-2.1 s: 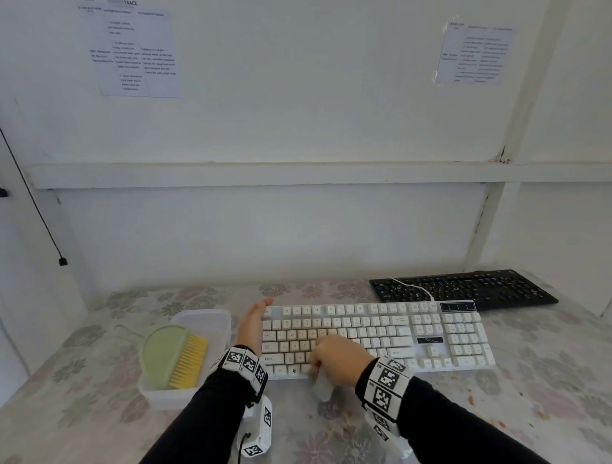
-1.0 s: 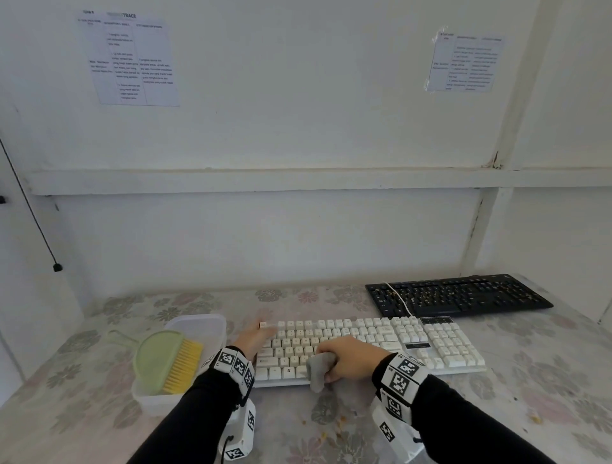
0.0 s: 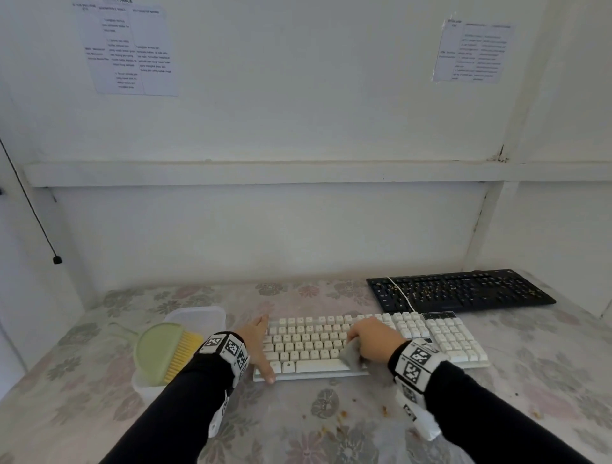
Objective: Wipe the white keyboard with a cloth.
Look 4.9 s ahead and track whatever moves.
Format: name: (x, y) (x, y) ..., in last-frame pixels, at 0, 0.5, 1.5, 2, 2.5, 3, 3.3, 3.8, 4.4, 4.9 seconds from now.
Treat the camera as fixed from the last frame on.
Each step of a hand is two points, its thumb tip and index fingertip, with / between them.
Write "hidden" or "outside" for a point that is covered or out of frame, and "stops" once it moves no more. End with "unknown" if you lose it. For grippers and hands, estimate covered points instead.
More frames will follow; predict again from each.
grey cloth: (351, 354) (284, 372) (464, 366) (413, 332) (380, 347) (343, 335) (266, 360) (372, 345) (307, 345) (378, 340)
left hand: (276, 383)/(265, 311) (269, 382)/(264, 312) (267, 387)/(262, 317) (272, 379)/(259, 320) (271, 382)/(263, 317) (269, 383)/(265, 314) (271, 365)/(260, 310) (267, 386)/(269, 312) (283, 381)/(298, 313) (285, 382)/(295, 314)
right hand: (355, 343)/(345, 349) (295, 363)/(280, 359) (468, 356)/(459, 364) (427, 331)/(417, 331) (391, 338)/(377, 339) (354, 331)/(341, 332) (279, 357)/(269, 357) (380, 337)/(372, 344) (318, 339)/(309, 341) (383, 325)/(378, 328)

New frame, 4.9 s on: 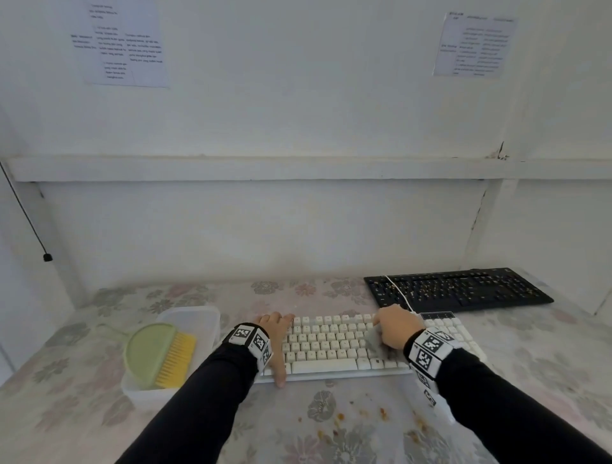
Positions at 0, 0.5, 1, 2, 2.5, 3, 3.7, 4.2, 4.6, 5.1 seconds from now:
grey cloth: (376, 341) (296, 348) (390, 337) (346, 336) (395, 328) (329, 332) (427, 323) (368, 329) (432, 324) (392, 337)
left hand: (280, 383)/(291, 314) (282, 384)/(290, 314) (280, 384)/(291, 313) (304, 381)/(305, 313) (304, 381)/(305, 312) (303, 381)/(304, 312) (307, 381)/(308, 311) (347, 377)/(335, 310) stops
right hand: (381, 326)/(375, 328) (308, 344)/(298, 341) (401, 330)/(393, 340) (355, 330)/(348, 331) (404, 317)/(400, 314) (336, 322)/(331, 332) (439, 310)/(435, 313) (377, 319)/(368, 326) (439, 312)/(437, 322) (403, 331)/(392, 334)

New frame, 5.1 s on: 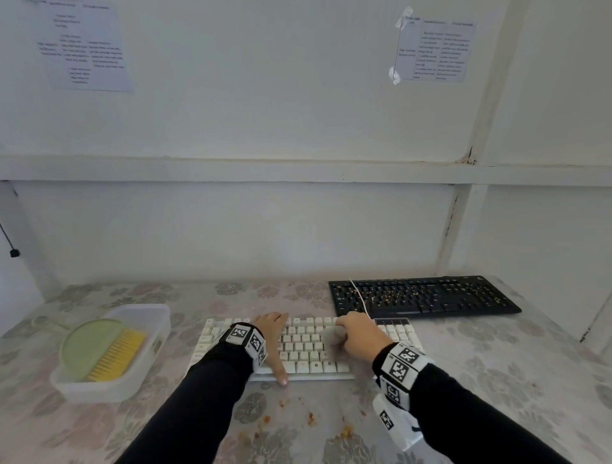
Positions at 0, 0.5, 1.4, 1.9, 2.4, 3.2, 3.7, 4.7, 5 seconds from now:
white keyboard: (310, 348) (313, 346) (313, 348) (307, 348) (303, 346) (302, 347) (293, 345) (307, 339) (313, 337)
grey cloth: (335, 341) (401, 346) (399, 368) (347, 349) (324, 359) (260, 354) (264, 342) (288, 330) (278, 329)
left hand: (285, 382)/(287, 313) (286, 382)/(287, 313) (286, 381)/(287, 313) (246, 369)/(249, 309) (240, 363)/(250, 314) (242, 305)/(253, 306) (242, 325)/(251, 315) (187, 289)/(201, 313) (195, 299)/(220, 321)
right hand: (345, 335)/(335, 338) (408, 333)/(403, 344) (399, 359)/(394, 367) (358, 338)/(347, 352) (336, 350)/(322, 358) (268, 350)/(260, 337) (272, 343)/(265, 323) (295, 330)/(282, 314) (282, 330)/(277, 313)

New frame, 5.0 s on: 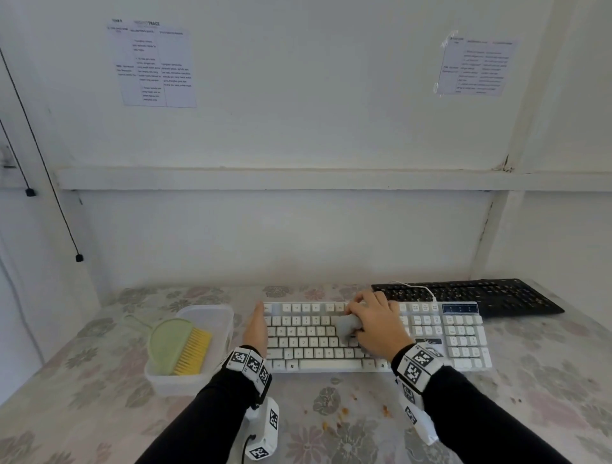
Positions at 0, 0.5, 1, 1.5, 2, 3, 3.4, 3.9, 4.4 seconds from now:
grey cloth: (346, 327) (316, 335) (353, 322) (389, 317) (382, 316) (389, 315) (376, 317) (379, 317) (367, 338)
right hand: (351, 328)/(344, 312) (323, 335)/(313, 319) (360, 322)/(352, 308) (405, 321)/(393, 311) (398, 314)/(386, 305) (406, 314)/(399, 301) (395, 315)/(387, 307) (394, 314)/(384, 305) (378, 334)/(362, 327)

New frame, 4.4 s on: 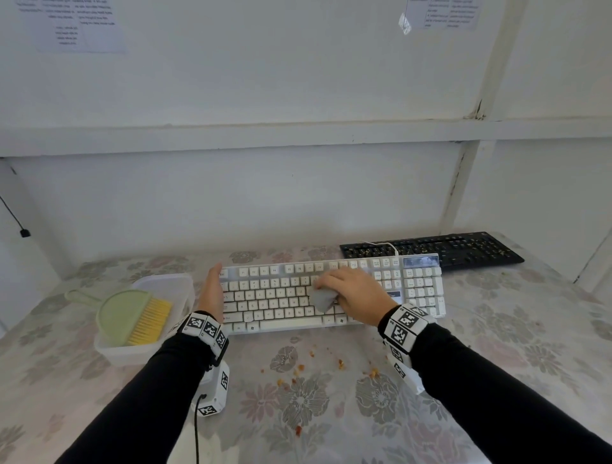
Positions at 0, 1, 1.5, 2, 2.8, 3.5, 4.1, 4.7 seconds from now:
grey cloth: (322, 298) (345, 271) (349, 271) (310, 276) (336, 274) (333, 274) (305, 282) (354, 272)
right hand: (332, 294)/(318, 288) (360, 297)/(349, 285) (370, 298)/(359, 283) (311, 276)/(310, 261) (334, 263)/(336, 261) (332, 265)/(339, 264) (306, 280)/(314, 276) (356, 260)/(359, 258)

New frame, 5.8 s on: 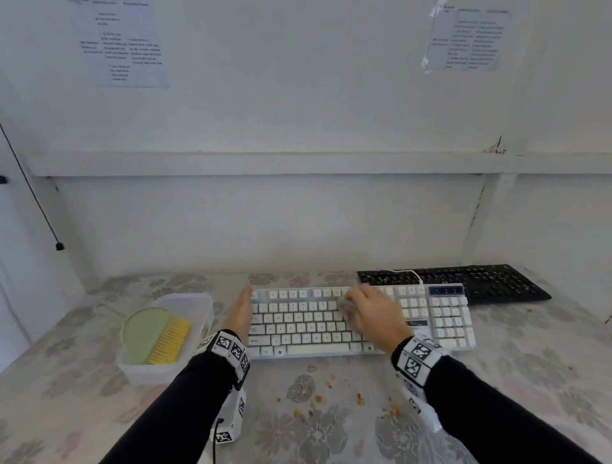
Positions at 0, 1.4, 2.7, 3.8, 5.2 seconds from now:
white keyboard: (360, 320) (357, 322) (350, 326) (347, 329) (357, 321)
grey cloth: (347, 310) (276, 350) (364, 317) (445, 323) (304, 296)
left hand: (250, 285)/(271, 309) (253, 297)/(260, 291) (254, 298)/(263, 299) (250, 300)/(249, 306) (247, 287)/(254, 301)
right hand: (342, 306)/(347, 307) (281, 348)/(269, 342) (358, 316)/(356, 307) (449, 316)/(445, 317) (303, 297)/(304, 289)

